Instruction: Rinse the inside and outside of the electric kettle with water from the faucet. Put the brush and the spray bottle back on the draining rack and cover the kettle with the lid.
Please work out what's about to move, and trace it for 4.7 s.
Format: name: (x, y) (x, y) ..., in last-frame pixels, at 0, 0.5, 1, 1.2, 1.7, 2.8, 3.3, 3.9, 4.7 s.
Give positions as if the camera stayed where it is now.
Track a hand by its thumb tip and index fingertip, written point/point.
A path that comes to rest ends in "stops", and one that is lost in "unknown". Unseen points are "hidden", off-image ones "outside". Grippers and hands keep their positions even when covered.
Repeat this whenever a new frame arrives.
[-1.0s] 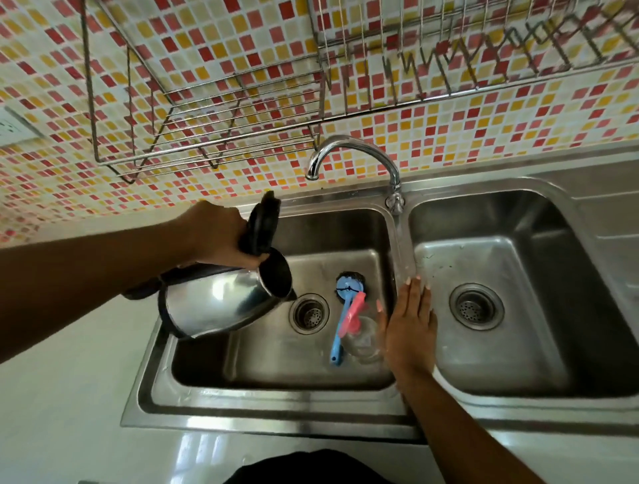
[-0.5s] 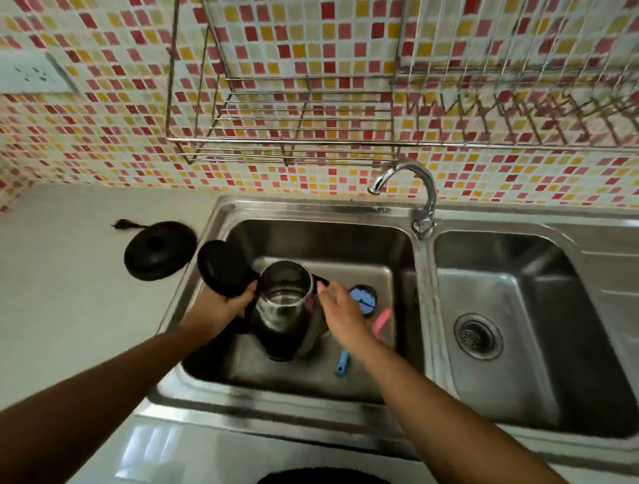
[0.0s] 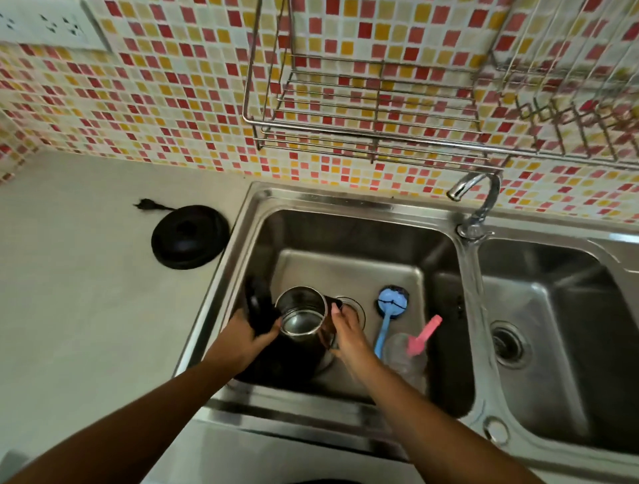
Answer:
steel electric kettle with black lid: (295, 334) (299, 338) (322, 324) (322, 324) (322, 324) (322, 324) (322, 324) (322, 324) (292, 339)
blue dish brush: (388, 315) (388, 315) (388, 315) (388, 315) (388, 315) (356, 91) (346, 100) (336, 114) (336, 114)
clear spray bottle with pink nozzle: (409, 355) (409, 355) (409, 355) (412, 356) (408, 351) (567, 30) (452, 70) (448, 73) (448, 73)
left hand: (284, 326)/(279, 317) (290, 341)/(281, 296) (380, 352)/(380, 328) (372, 358)/(362, 346) (376, 360)/(365, 349) (338, 172)/(333, 194) (337, 120)/(334, 144) (306, 93)/(309, 135) (269, 332)/(267, 324)
right hand: (331, 301)/(334, 303) (337, 309)/(336, 307) (447, 345)/(444, 335) (411, 355)/(412, 342) (403, 346)/(411, 341) outside outside (489, 64)/(520, 9) (322, 307)/(321, 318)

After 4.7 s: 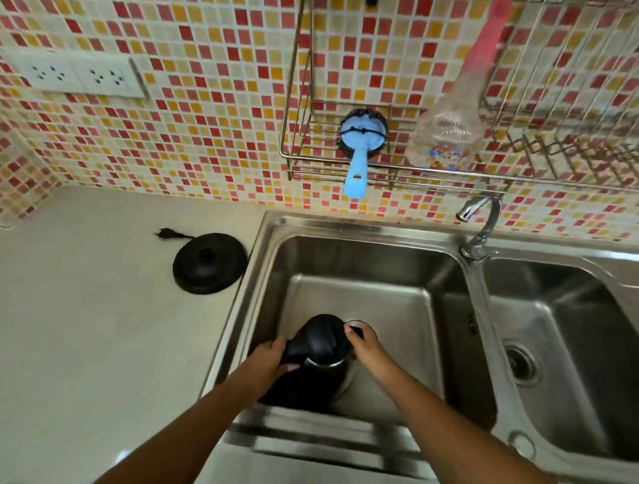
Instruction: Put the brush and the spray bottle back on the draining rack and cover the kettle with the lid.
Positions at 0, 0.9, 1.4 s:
steel electric kettle with black lid: (316, 359) (178, 221) (165, 209)
left hand: (291, 355)/(288, 347) (144, 210)/(148, 192) (117, 201)/(126, 184)
right hand: (341, 329)/(340, 339) (212, 197)/(219, 169) (186, 184)/(194, 161)

